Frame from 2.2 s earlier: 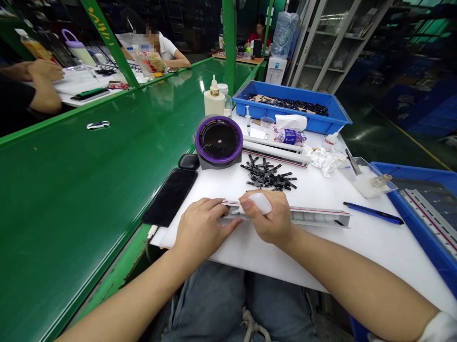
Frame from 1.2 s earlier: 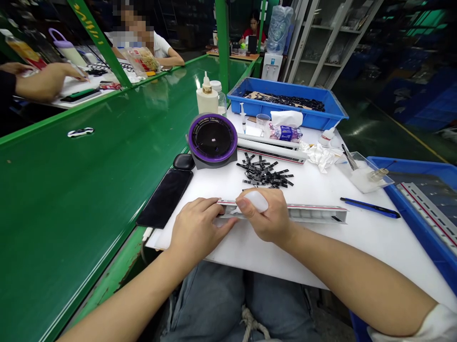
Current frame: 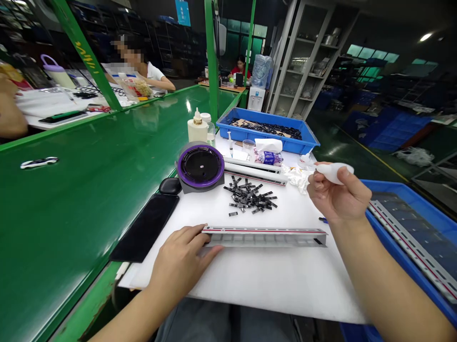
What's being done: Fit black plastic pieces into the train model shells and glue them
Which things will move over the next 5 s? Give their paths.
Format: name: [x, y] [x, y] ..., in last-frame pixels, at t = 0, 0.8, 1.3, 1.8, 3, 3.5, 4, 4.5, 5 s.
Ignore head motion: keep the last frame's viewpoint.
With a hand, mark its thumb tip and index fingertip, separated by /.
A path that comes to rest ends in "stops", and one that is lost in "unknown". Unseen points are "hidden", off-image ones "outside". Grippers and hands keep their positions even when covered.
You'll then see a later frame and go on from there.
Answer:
white train shell with red stripe: [257, 237] [259, 239] [257, 237] [256, 236] [244, 240] [257, 239] [257, 238] [259, 236] [249, 238]
small white glue bottle: [334, 172] [292, 192] stops
thin metal rod: [356, 189] [356, 189] [356, 189] [354, 186] [233, 244] [370, 190] [373, 190] [367, 191] [361, 193]
right hand: [337, 168]/[317, 171] [290, 198]/[289, 194] [373, 179]/[374, 178] [369, 181]/[371, 185] [259, 239]/[263, 245] [398, 180]/[397, 187] [393, 184]/[386, 188] [329, 202]/[323, 192] [282, 252]/[265, 230]

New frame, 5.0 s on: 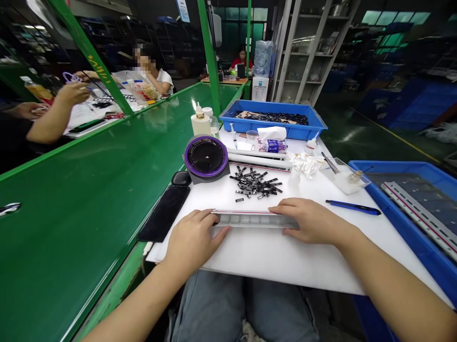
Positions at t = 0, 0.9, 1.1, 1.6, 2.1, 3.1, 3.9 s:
left hand: [226, 226]/[217, 223] [217, 224]/[212, 224] [217, 223]/[212, 223] [216, 220]/[211, 222] [216, 221]/[209, 222] [214, 221]/[208, 223] [252, 230]/[256, 202]
right hand: [286, 231]/[269, 212] [282, 225]/[271, 207] [283, 224]/[272, 207] [283, 223]/[272, 206] [285, 221]/[274, 204] [286, 219]/[275, 204] [285, 216]/[276, 201]

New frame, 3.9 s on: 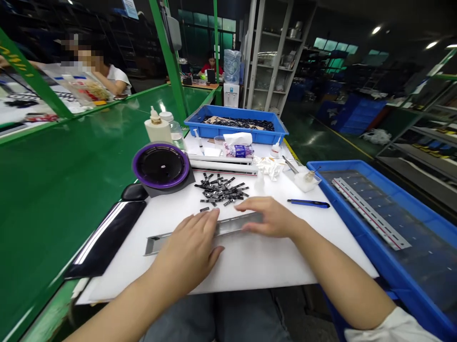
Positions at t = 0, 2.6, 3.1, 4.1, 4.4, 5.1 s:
white train shell with red stripe: [218, 230] outside outside hidden hidden hidden
white train shell with red stripe: [368, 211] [196, 234] [204, 230] [196, 229] stops
small black plastic piece: hidden hidden [208, 198] [259, 194] [252, 189] [254, 195]
right hand: [247, 224]/[239, 209] [238, 234]/[222, 221] [234, 237]/[227, 215] [259, 185]/[259, 192] [259, 182]/[257, 185] [264, 191]/[255, 189]

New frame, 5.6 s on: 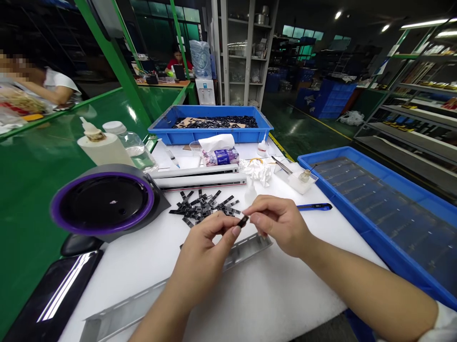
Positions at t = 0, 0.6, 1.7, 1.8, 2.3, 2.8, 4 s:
small black plastic piece: [243, 221] [230, 213] [251, 227] [246, 228] [252, 236] [250, 238] [151, 250]
left hand: [239, 224]/[243, 227] [224, 212]/[223, 209] [246, 235]/[251, 238] [245, 229]/[248, 231] [251, 242]/[254, 244] [252, 235]/[252, 237] [191, 294]/[196, 264]
right hand: [250, 219]/[242, 216] [242, 227]/[236, 219] [253, 224]/[254, 230] [251, 231]/[251, 232] [255, 231]/[257, 237] [256, 240]/[255, 246] [248, 224]/[248, 226]

